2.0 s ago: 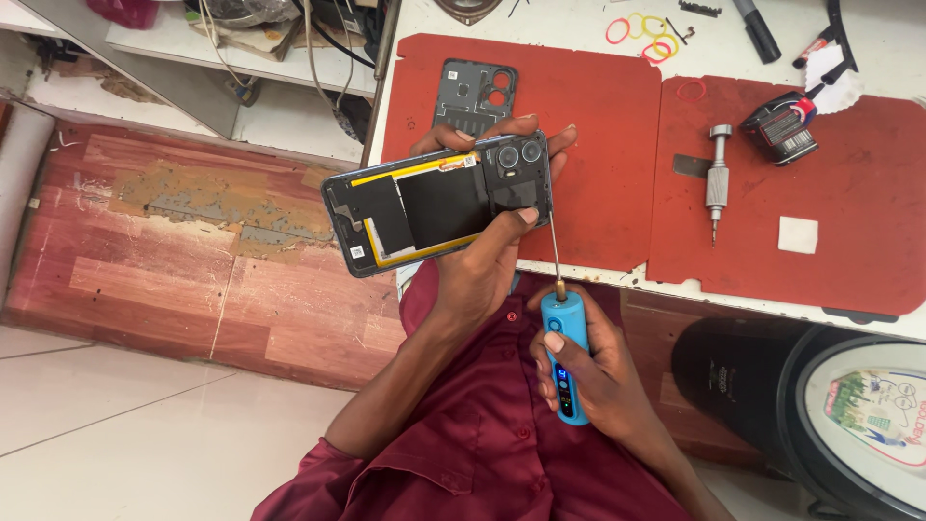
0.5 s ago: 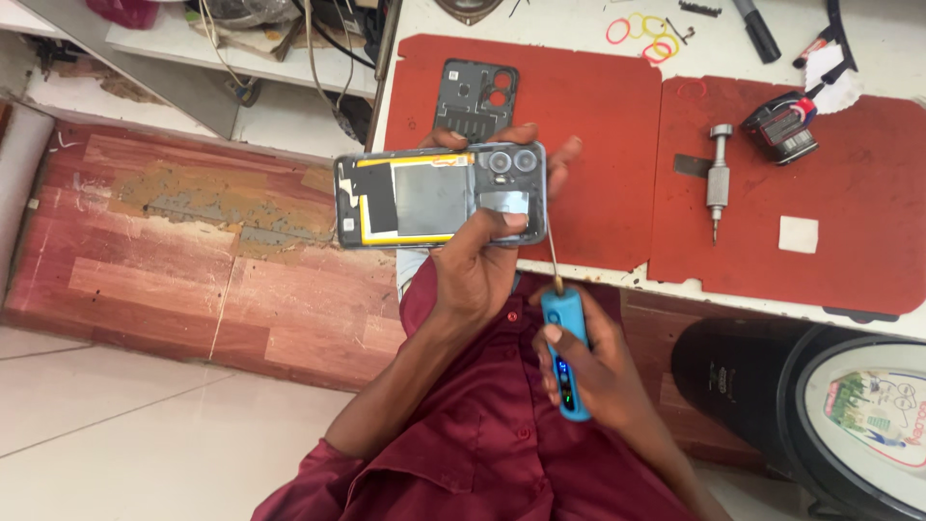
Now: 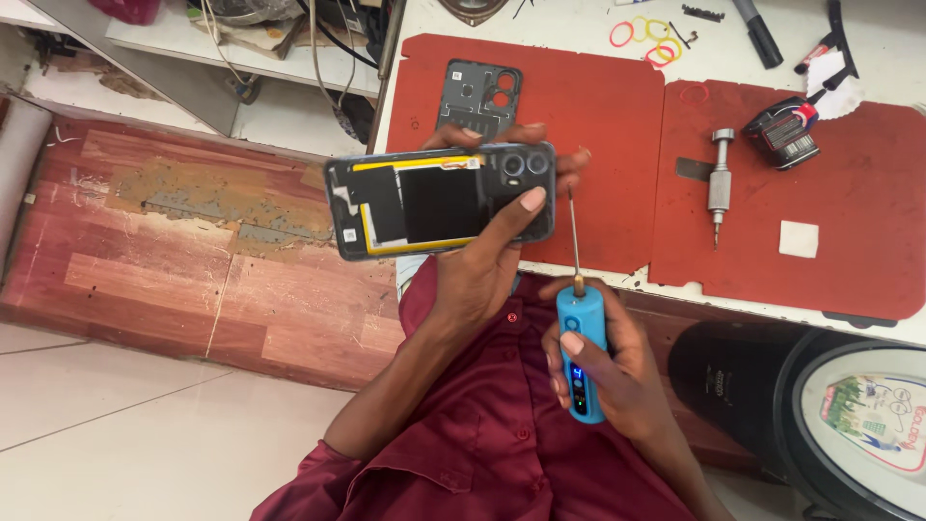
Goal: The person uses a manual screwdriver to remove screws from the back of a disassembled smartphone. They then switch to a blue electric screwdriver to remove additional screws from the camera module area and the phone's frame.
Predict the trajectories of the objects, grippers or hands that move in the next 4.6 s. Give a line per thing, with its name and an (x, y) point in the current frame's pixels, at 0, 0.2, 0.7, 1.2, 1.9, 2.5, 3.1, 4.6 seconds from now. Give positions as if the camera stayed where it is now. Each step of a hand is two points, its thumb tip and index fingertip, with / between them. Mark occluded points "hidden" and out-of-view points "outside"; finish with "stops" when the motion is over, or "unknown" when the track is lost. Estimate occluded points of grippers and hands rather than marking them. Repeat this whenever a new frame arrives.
opened black smartphone: (440, 201) (457, 197) (500, 201) (530, 203) (503, 190) (502, 185) (491, 191) (491, 192)
blue electric screwdriver: (583, 350) (591, 339) (656, 344) (655, 345) (660, 352) (667, 364) (630, 356) (607, 353)
left hand: (535, 199)/(481, 139) (549, 209)/(505, 133) (588, 245)/(593, 176) (598, 244)/(606, 219) (547, 181)/(573, 158) (557, 188)/(580, 170) (588, 236)/(561, 152) (581, 231)/(558, 153)
right hand: (562, 335)/(547, 296) (567, 330)/(552, 285) (625, 342)/(605, 297) (628, 346)/(613, 301) (632, 348)/(611, 301) (640, 355)/(610, 311) (605, 348)/(582, 304) (594, 341)/(567, 308)

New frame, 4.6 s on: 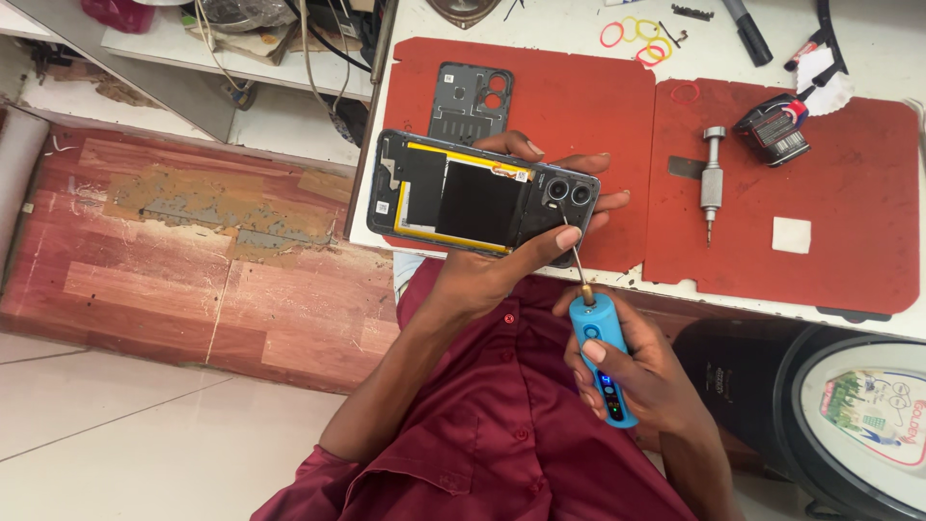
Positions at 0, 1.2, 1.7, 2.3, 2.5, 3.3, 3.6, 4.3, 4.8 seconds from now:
opened black smartphone: (483, 197) (480, 203) (479, 199) (496, 200) (502, 200) (498, 198) (498, 200) (493, 201) (490, 208)
blue electric screwdriver: (602, 355) (576, 354) (590, 356) (661, 350) (663, 355) (622, 347) (608, 350) (576, 342) (565, 341)
left hand: (573, 234)/(548, 158) (572, 223)/(554, 154) (570, 228)/(557, 157) (578, 258)/(561, 179) (581, 261)/(570, 188) (577, 248)/(565, 174) (573, 241)/(565, 173) (561, 218)/(552, 162) (564, 218)/(538, 172)
right hand: (589, 343)/(562, 310) (559, 338)/(543, 303) (568, 340)/(549, 308) (629, 354)/(604, 308) (632, 357)/(605, 313) (598, 336)/(578, 303) (585, 336)/(569, 304) (553, 325)/(543, 297) (546, 325)/(536, 296)

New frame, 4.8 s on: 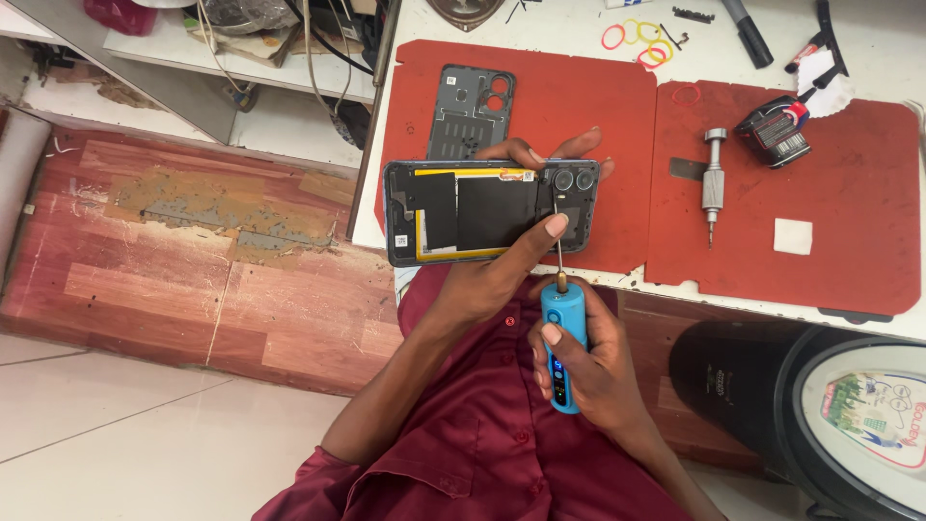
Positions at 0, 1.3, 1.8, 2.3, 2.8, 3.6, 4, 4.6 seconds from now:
opened black smartphone: (491, 210) (481, 207) (482, 208) (484, 206) (476, 193) (455, 201) stops
blue electric screwdriver: (566, 342) (567, 353) (567, 353) (579, 350) (649, 318) (640, 167) (645, 177) (645, 177)
left hand: (565, 219)/(538, 174) (564, 216)/(534, 160) (564, 213)/(533, 160) (564, 213)/(538, 160) (553, 201)/(524, 154) (482, 167)/(499, 148) (494, 168)/(502, 143) (497, 175)/(500, 144)
right hand: (546, 326)/(536, 297) (549, 336)/(537, 308) (550, 336)/(537, 307) (561, 332)/(548, 299) (628, 300)/(625, 257) (613, 174)/(660, 112) (593, 252)/(608, 232) (478, 339)/(489, 330)

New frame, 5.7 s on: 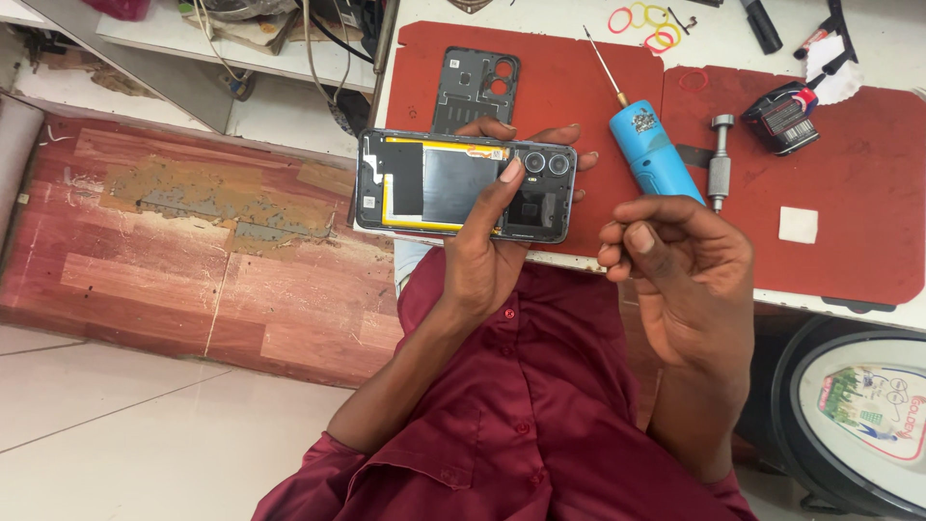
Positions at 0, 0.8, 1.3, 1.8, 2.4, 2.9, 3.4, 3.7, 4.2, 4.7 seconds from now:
opened black smartphone: (466, 185) (466, 187) (467, 187) (465, 189) (475, 189) (483, 193) (486, 197) (483, 194) (481, 185) (479, 186)
left hand: (510, 161)/(507, 127) (509, 162)/(506, 127) (511, 164)/(508, 128) (514, 172)/(509, 135) (519, 178)/(532, 145) (533, 189)/(544, 153) (533, 188)/(545, 155) (527, 186)/(543, 159) (524, 172)/(542, 146) (533, 171)/(544, 147)
right hand: (640, 230)/(631, 212) (631, 235)/(628, 209) (631, 236)/(622, 228) (607, 216)/(611, 197) (569, 201)/(576, 190) (564, 206)/(578, 191) (562, 210)/(576, 197) (560, 206)/(577, 189) (556, 212)/(567, 190) (546, 226)/(552, 201)

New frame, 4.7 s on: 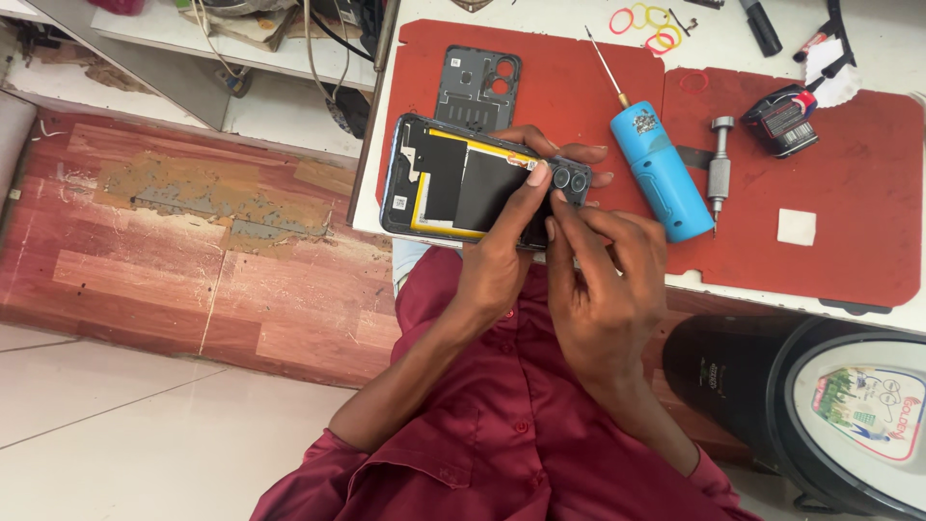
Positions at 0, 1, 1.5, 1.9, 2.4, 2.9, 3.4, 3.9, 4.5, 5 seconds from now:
opened black smartphone: (485, 184) (489, 179) (489, 180) (487, 181) (487, 181) (489, 181) (488, 180) (485, 186) (492, 200) (496, 200)
blue electric screwdriver: (660, 166) (660, 166) (660, 166) (660, 166) (660, 166) (660, 166) (660, 166) (660, 166) (654, 159) (694, 285)
silver manual screwdriver: (719, 174) (719, 174) (719, 174) (719, 174) (719, 174) (719, 174) (719, 174) (719, 174) (719, 174) (657, 160)
left hand: (540, 169)/(550, 145) (536, 165)/(548, 150) (535, 165)/(548, 150) (537, 169)/(546, 144) (543, 173)/(547, 143) (542, 172)/(548, 143) (538, 167)/(544, 142) (529, 176)/(548, 152) (567, 219)/(554, 173) (568, 227)/(558, 175)
right hand: (551, 224)/(558, 200) (567, 201)/(581, 189) (564, 208)/(579, 197) (574, 196)/(594, 186) (568, 199)/(578, 187) (570, 217)/(568, 189) (577, 231)/(560, 192) (573, 222)/(581, 196) (627, 172)/(676, 131) (678, 276)/(657, 252)

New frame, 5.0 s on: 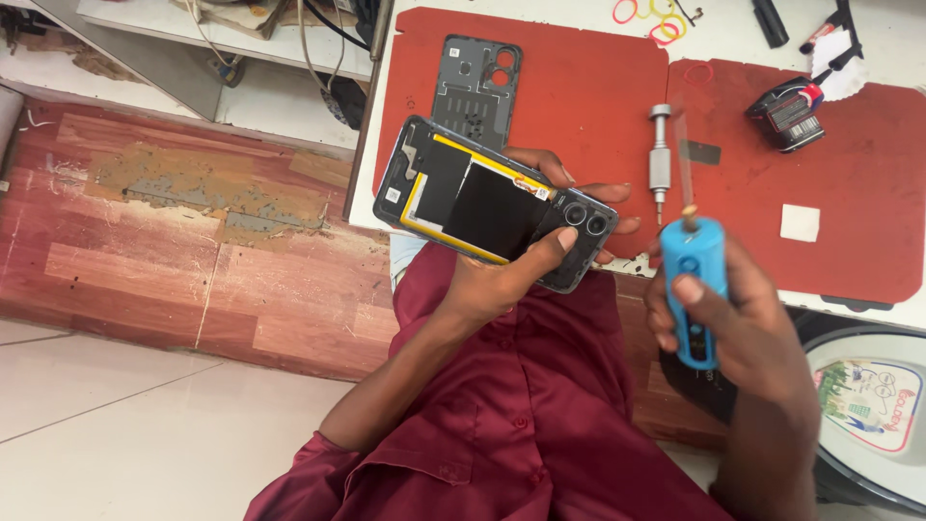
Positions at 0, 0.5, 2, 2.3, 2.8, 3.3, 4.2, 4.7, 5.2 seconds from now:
opened black smartphone: (495, 204) (506, 203) (500, 202) (497, 208) (494, 205) (500, 207) (504, 205) (509, 205) (534, 200)
blue electric screwdriver: (696, 289) (694, 313) (669, 335) (656, 336) (673, 329) (700, 314) (712, 317) (711, 311) (721, 305)
silver manual screwdriver: (660, 164) (529, 138) (529, 138) (529, 138) (529, 138) (529, 138) (529, 138) (529, 138) hidden
left hand: (569, 231)/(559, 178) (578, 244)/(577, 182) (575, 227)/(559, 174) (573, 224)/(553, 174) (569, 228)/(560, 172) (575, 235)/(567, 185) (580, 239)/(574, 191) (583, 249)/(580, 196) (582, 274)/(607, 217)
right hand: (680, 280)/(658, 256) (661, 334)/(657, 269) (645, 346)/(644, 289) (636, 332)/(628, 277) (648, 333)/(646, 278) (662, 329)/(673, 258) (687, 347)/(687, 265) (687, 342)/(680, 265) (698, 347)/(683, 274)

